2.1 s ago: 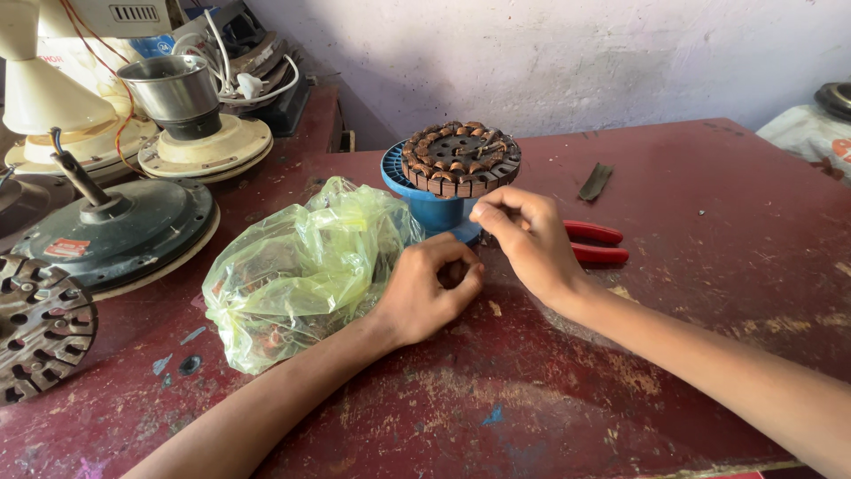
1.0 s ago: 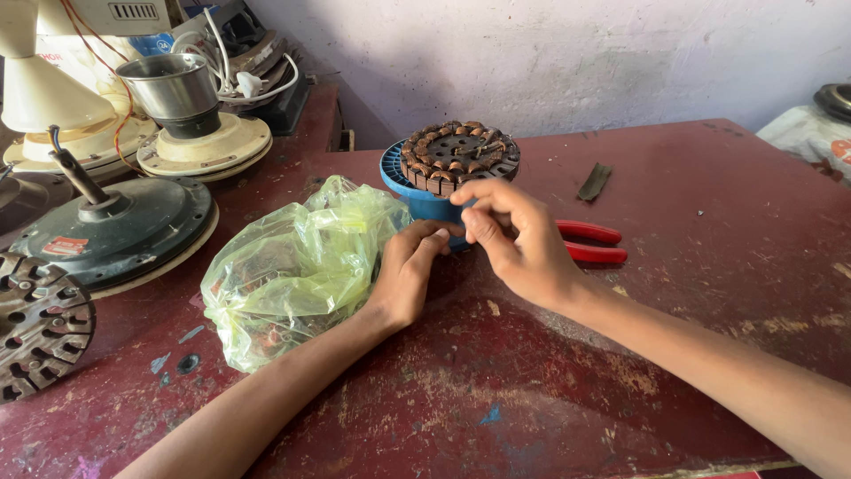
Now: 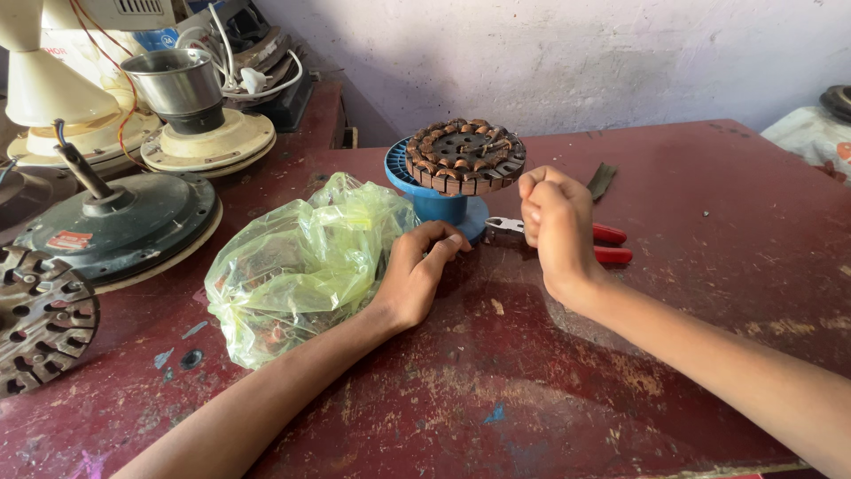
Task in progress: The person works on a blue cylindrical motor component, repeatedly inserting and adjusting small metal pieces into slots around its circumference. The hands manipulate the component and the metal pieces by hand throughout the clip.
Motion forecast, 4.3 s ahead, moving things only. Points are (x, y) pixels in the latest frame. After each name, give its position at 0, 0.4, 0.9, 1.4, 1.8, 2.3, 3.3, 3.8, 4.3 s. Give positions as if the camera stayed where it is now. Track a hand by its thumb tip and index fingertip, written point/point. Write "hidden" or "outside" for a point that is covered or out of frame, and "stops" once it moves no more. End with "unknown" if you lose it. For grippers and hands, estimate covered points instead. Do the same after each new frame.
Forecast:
thin copper wire strand: (505, 226) (450, 233) (445, 232) (463, 235) (461, 232) (431, 265) (478, 241) (510, 252) (490, 241)
left hand: (451, 239)/(459, 249) (441, 229)/(449, 251) (429, 223)/(456, 244) (464, 238)/(463, 244) (459, 241)/(447, 253) (428, 218)/(424, 248) (495, 302)/(473, 302) (485, 307)/(470, 304) (485, 307)/(468, 301)
right hand: (535, 201)/(524, 199) (462, 231)/(435, 221) (459, 279)/(461, 272) (476, 301)/(492, 314) (463, 313)/(476, 312) (449, 364)/(442, 361) (476, 218)/(472, 228) (512, 179)/(500, 202) (491, 199)/(486, 218)

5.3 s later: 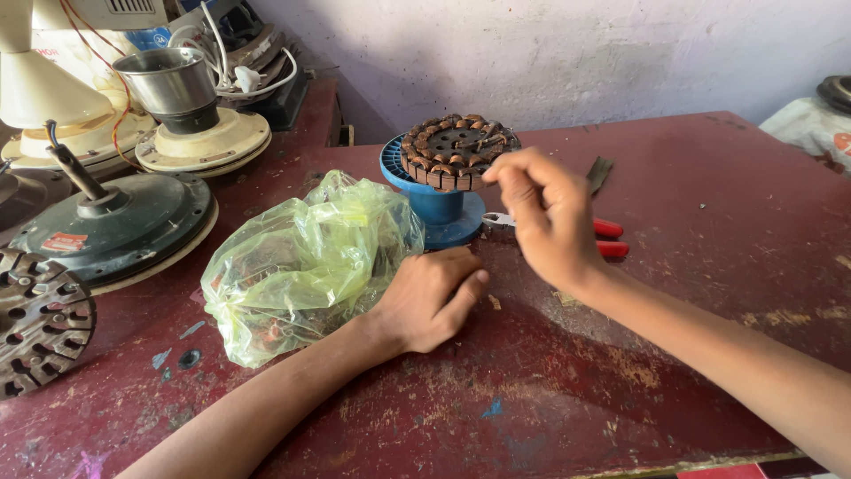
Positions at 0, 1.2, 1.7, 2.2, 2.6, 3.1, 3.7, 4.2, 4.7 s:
thin copper wire strand: (489, 220) (444, 216) (438, 233) (450, 226) (449, 225) (449, 226) (462, 218) (467, 226) (448, 235)
left hand: (478, 281)/(469, 285) (437, 220)/(438, 233) (425, 226)/(425, 245) (448, 244)/(440, 257) (445, 246)/(436, 261) (446, 247)/(435, 262) (466, 254)/(456, 259) (467, 259)/(461, 261) (440, 236)/(446, 250)
right hand: (505, 171)/(490, 184) (448, 280)/(453, 268) (443, 282)/(457, 273) (452, 283)/(467, 285) (452, 285)/(469, 289) (452, 286)/(467, 289) (480, 210)/(478, 228) (468, 209)/(461, 216) (459, 236)/(456, 242)

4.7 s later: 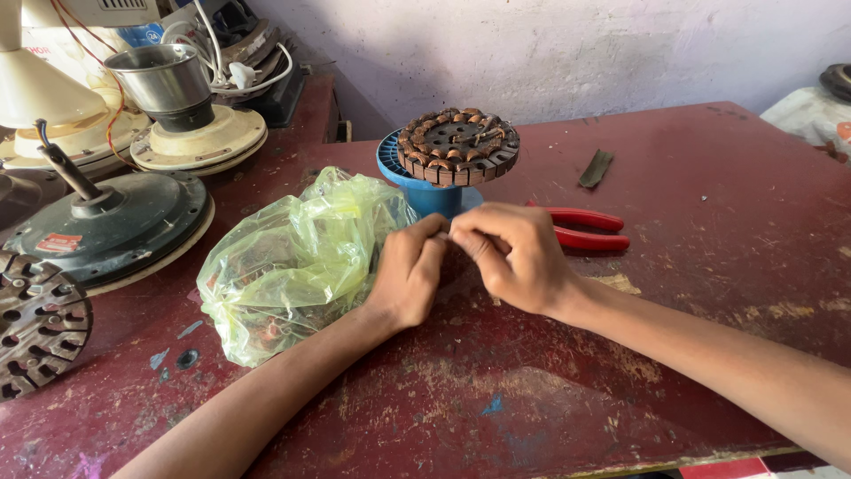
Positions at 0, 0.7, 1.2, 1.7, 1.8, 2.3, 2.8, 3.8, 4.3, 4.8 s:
thin copper wire strand: (447, 230) (452, 224) (481, 217) (445, 221) (451, 211) (435, 219) (448, 218) (456, 213) (449, 223) (460, 231)
left hand: (440, 232)/(446, 245) (446, 232)/(446, 238) (474, 268)/(471, 263) (422, 211)/(439, 240) (439, 222)/(448, 242) (430, 207)/(430, 222) (441, 225)/(438, 233) (440, 221)/(450, 230) (437, 230)/(448, 219) (450, 223)/(445, 232)
right hand: (458, 231)/(455, 237) (460, 233)/(469, 239) (492, 188)/(482, 204) (452, 244)/(453, 244) (461, 241)/(459, 238) (451, 267)/(459, 261) (459, 235)/(467, 235) (469, 218)/(459, 215) (469, 233)/(455, 221) (475, 249)/(482, 254)

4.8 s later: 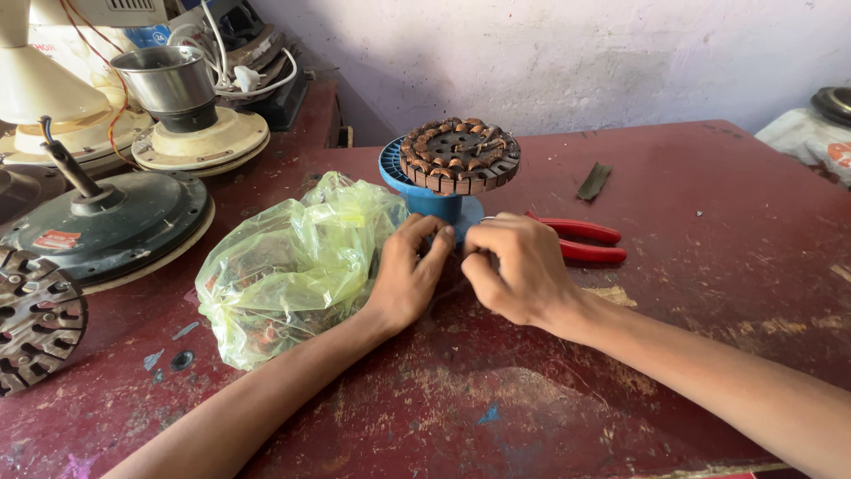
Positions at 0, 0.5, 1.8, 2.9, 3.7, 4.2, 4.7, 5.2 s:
thin copper wire strand: (459, 239) (478, 226) (439, 219) (447, 217) (507, 227) (446, 218) (452, 223) (418, 205)
left hand: (449, 231)/(444, 239) (470, 252)/(463, 258) (418, 217)/(451, 218) (432, 224)/(440, 226) (470, 264)/(473, 261) (436, 223)/(454, 242) (457, 245)/(457, 237) (405, 185)/(415, 217)
right hand: (473, 258)/(480, 262) (489, 200)/(481, 213) (467, 238)/(441, 194) (462, 223)/(451, 213) (516, 155)/(499, 172) (461, 213)/(448, 201) (460, 287)/(465, 283) (421, 289)/(439, 292)

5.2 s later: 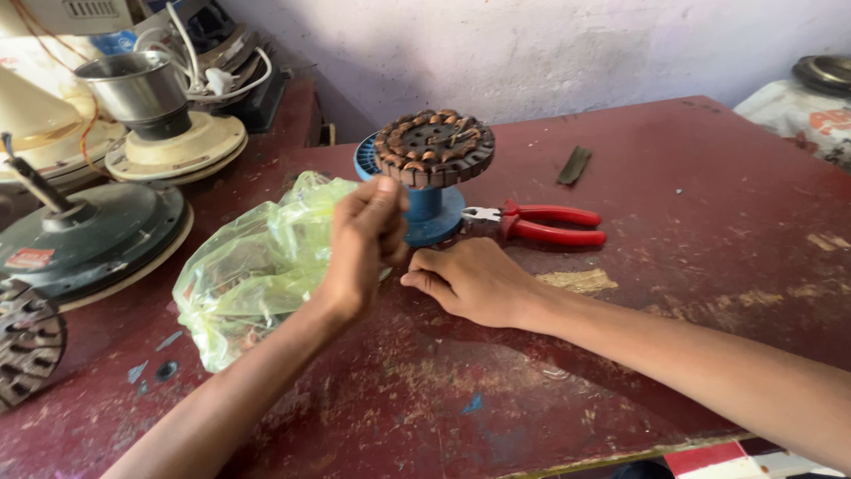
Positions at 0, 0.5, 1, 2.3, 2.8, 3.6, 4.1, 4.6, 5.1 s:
thin copper wire strand: (399, 200) (358, 184) (424, 232) (459, 224) (421, 221) (441, 230) (453, 225) (459, 218) (457, 215)
left hand: (385, 180)/(397, 212) (337, 169)/(341, 215) (427, 241)/(417, 273) (430, 250)/(436, 268) (410, 208)/(441, 222) (443, 250)/(430, 290) (462, 270)/(449, 292) (460, 266)/(445, 284) (455, 257)/(446, 268)
right hand: (408, 283)/(428, 285) (404, 283)/(423, 281) (436, 237)/(423, 242) (485, 195)/(468, 200) (447, 271)/(426, 271) (440, 216)/(437, 232) (459, 200)/(450, 214) (470, 194)/(458, 204) (469, 198)/(456, 190)

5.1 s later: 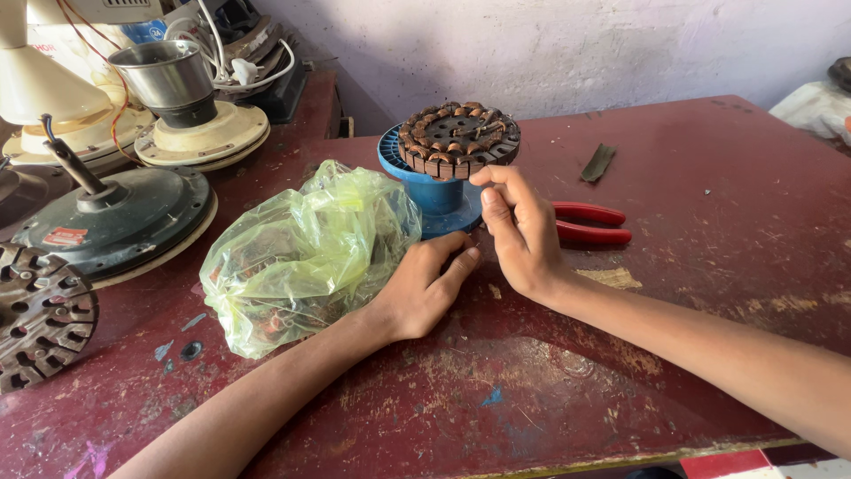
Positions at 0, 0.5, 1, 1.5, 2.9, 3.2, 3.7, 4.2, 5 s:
thin copper wire strand: (476, 210) (477, 207) (489, 214) (493, 199) (427, 203) (450, 229) (463, 224) (473, 212) (469, 209)
left hand: (473, 252)/(463, 263) (470, 251)/(467, 258) (475, 251)/(474, 256) (474, 249)/(468, 261) (412, 184)/(426, 184) (443, 232)/(450, 218) (433, 272)/(453, 240) (445, 271)/(470, 245) (455, 291)/(459, 274)
right hand: (489, 193)/(477, 185) (485, 194)/(482, 175) (500, 174)/(490, 159) (510, 153)/(499, 157) (447, 270)/(443, 253) (461, 253)/(465, 241) (471, 245)/(463, 209) (493, 220)/(475, 181) (479, 197)/(474, 188)

